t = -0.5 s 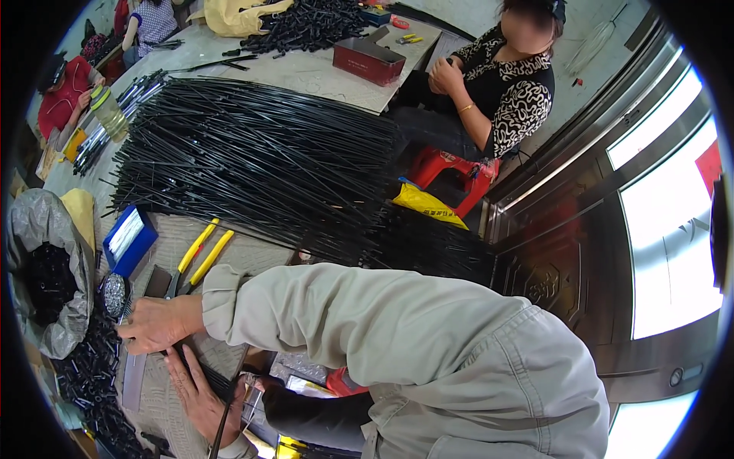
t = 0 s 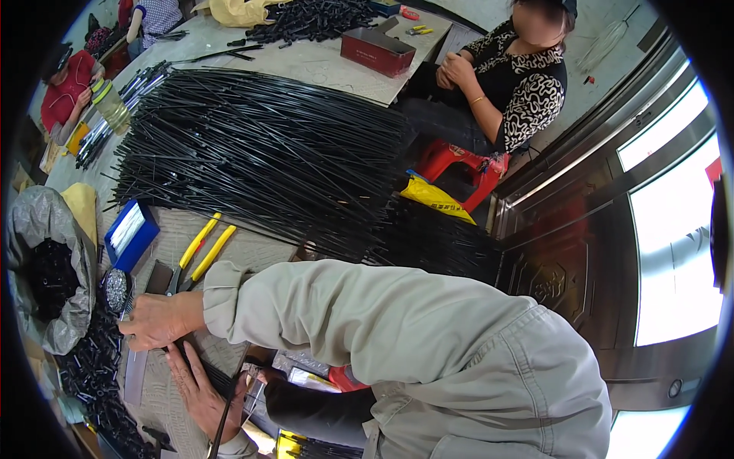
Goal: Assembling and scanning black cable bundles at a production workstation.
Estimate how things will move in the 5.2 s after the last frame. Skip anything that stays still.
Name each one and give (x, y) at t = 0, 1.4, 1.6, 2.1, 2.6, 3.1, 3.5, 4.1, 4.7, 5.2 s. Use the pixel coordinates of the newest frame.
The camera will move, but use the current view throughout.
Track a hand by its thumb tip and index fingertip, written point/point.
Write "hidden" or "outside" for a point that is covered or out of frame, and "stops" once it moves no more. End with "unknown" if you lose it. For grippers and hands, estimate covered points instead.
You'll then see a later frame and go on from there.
left hand: (242, 374)/(183, 344) (252, 385)/(179, 357) (267, 440)/(208, 443) outside unknown
right hand: (146, 347)/(150, 336) (130, 324)/(123, 322) (138, 181)/(122, 181) (385, 334)/(378, 330) (365, 366)/(354, 361) (364, 359)/(349, 355) (262, 342)/(256, 342) (130, 261)/(128, 261) (144, 269)/(142, 274) (143, 270)/(143, 277)

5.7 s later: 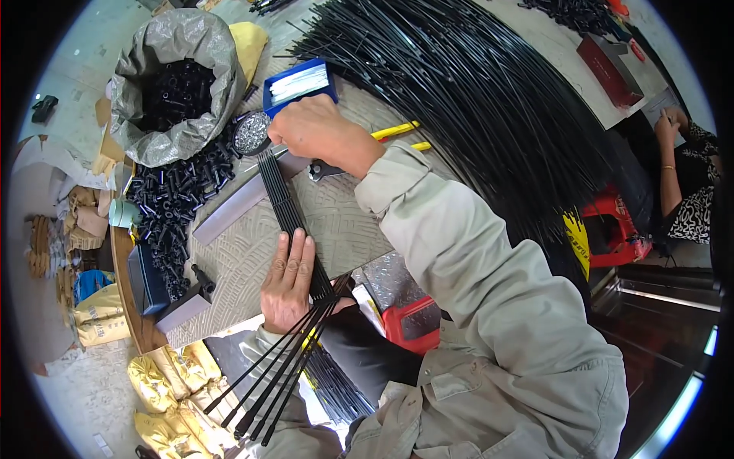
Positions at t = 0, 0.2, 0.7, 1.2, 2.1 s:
left hand: (339, 289)/(306, 241) (337, 289)/(305, 240) (342, 286)/(309, 239) (337, 292)/(302, 240) (340, 281)/(293, 227)
right hand: (289, 138)/(283, 143) (285, 139)/(278, 144) (285, 138)/(281, 142) (277, 135)/(276, 136) (275, 93)/(276, 83)

